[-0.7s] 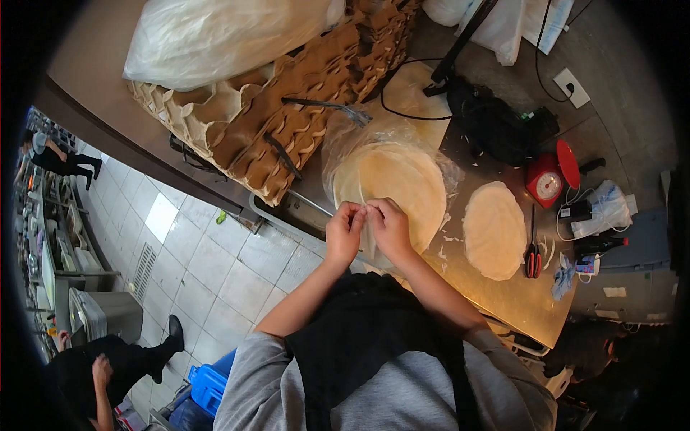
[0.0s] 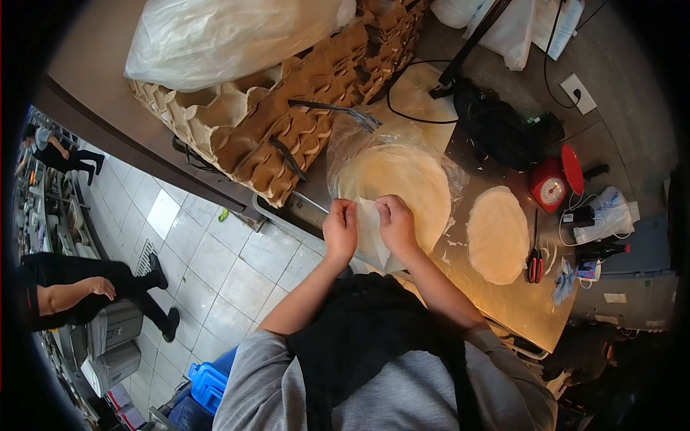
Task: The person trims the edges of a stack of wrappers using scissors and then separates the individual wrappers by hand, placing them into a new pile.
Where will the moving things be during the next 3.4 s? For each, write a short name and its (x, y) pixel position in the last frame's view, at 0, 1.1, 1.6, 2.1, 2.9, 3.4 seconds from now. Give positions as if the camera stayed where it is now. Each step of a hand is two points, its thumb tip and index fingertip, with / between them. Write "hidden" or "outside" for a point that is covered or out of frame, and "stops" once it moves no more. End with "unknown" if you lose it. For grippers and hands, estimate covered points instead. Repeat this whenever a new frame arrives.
thin translucent round wrapper: (370, 233) (371, 236) (374, 241) (373, 246) (383, 237) (384, 246)
left hand: (352, 205)/(349, 207) (356, 202)/(352, 205) (366, 209)/(361, 209) (371, 214)/(374, 204) (370, 209)/(368, 209) (379, 209)/(376, 197)
right hand: (381, 205)/(380, 203) (378, 202)/(378, 200) (376, 208)/(376, 200) (381, 213)/(380, 207) (400, 205)/(399, 200) (393, 210)/(391, 205)

